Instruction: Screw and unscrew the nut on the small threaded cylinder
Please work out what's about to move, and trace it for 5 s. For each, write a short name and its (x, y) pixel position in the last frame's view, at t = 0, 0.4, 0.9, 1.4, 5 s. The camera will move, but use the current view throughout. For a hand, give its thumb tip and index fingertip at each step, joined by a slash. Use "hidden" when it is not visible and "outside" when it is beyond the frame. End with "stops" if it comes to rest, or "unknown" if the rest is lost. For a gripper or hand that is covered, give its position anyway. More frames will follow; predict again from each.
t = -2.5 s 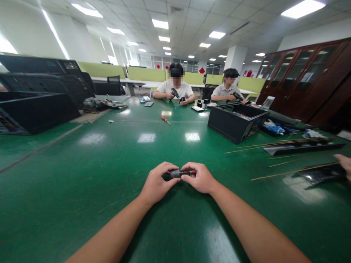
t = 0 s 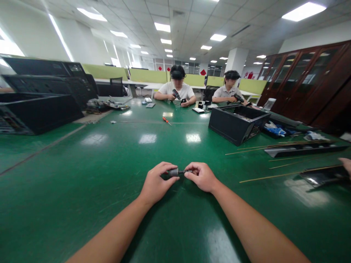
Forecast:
right hand: (185, 175)/(185, 175) (185, 174)/(185, 173) (186, 173)/(187, 173) (187, 173)/(187, 172) (184, 185)/(179, 182)

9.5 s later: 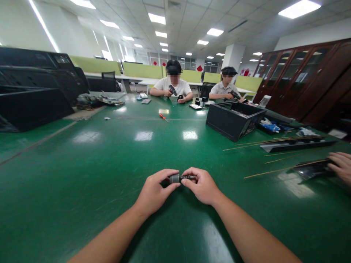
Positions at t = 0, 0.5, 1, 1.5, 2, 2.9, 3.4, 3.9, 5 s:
small metal nut: (182, 178) (182, 178) (182, 178) (183, 176) (184, 176) (185, 175) (186, 174) stops

